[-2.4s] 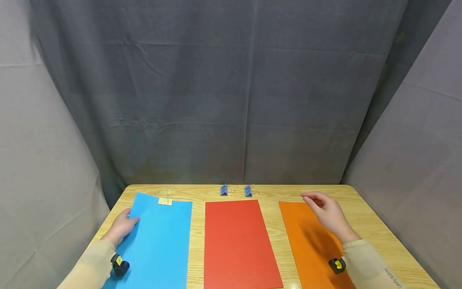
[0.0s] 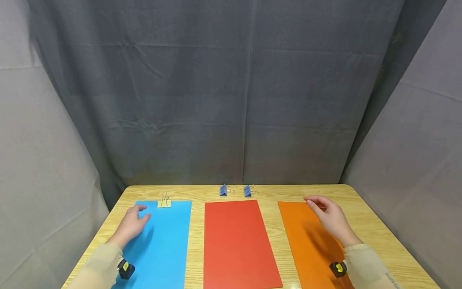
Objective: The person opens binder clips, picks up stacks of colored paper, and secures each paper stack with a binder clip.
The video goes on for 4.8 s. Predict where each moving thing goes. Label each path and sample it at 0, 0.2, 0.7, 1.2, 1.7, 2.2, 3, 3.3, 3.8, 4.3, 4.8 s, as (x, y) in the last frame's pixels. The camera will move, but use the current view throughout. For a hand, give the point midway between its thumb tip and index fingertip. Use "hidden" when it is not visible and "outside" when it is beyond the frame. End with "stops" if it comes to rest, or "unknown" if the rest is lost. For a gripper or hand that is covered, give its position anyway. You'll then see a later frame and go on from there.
left hand: (157, 209) (158, 208) (166, 211) (176, 211) (187, 209) (198, 207) (209, 207) (210, 210) (215, 219) (220, 230) (223, 241)
right hand: (311, 198) (310, 199) (308, 201) (302, 200) (297, 201) (289, 202) (277, 202) (270, 200) (264, 192) (260, 188) (252, 190)

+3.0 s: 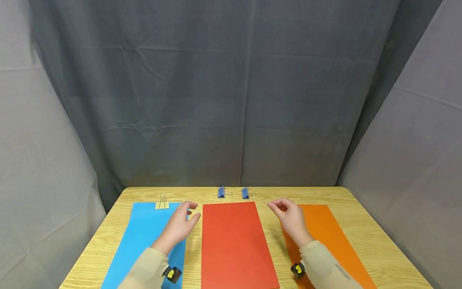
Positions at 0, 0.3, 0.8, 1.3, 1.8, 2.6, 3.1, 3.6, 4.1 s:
left hand: (207, 209) (208, 211) (213, 220) (218, 231) (221, 242) (227, 251) stops
right hand: (274, 203) (268, 202) (262, 193) (258, 190) (249, 191) (239, 188) (237, 187) stops

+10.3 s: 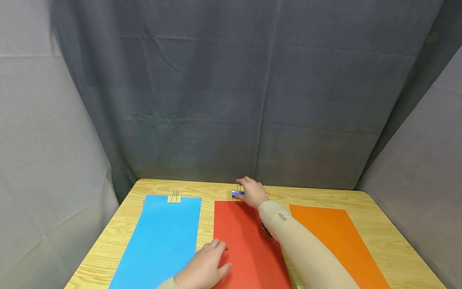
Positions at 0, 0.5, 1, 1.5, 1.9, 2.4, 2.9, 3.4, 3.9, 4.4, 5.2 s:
blue binder clip: (238, 193) (239, 194) (240, 193) (239, 193) (239, 192) (242, 193) (246, 192) (250, 192) (255, 194) (257, 195) (259, 197)
left hand: (238, 256) (238, 256) (237, 256) (238, 256) (237, 256) (236, 254) (231, 243) (230, 236) stops
right hand: (242, 188) (244, 190) (246, 191) (246, 189) (247, 188) (250, 187) (256, 186) (262, 187) (267, 188) (269, 189) (272, 190)

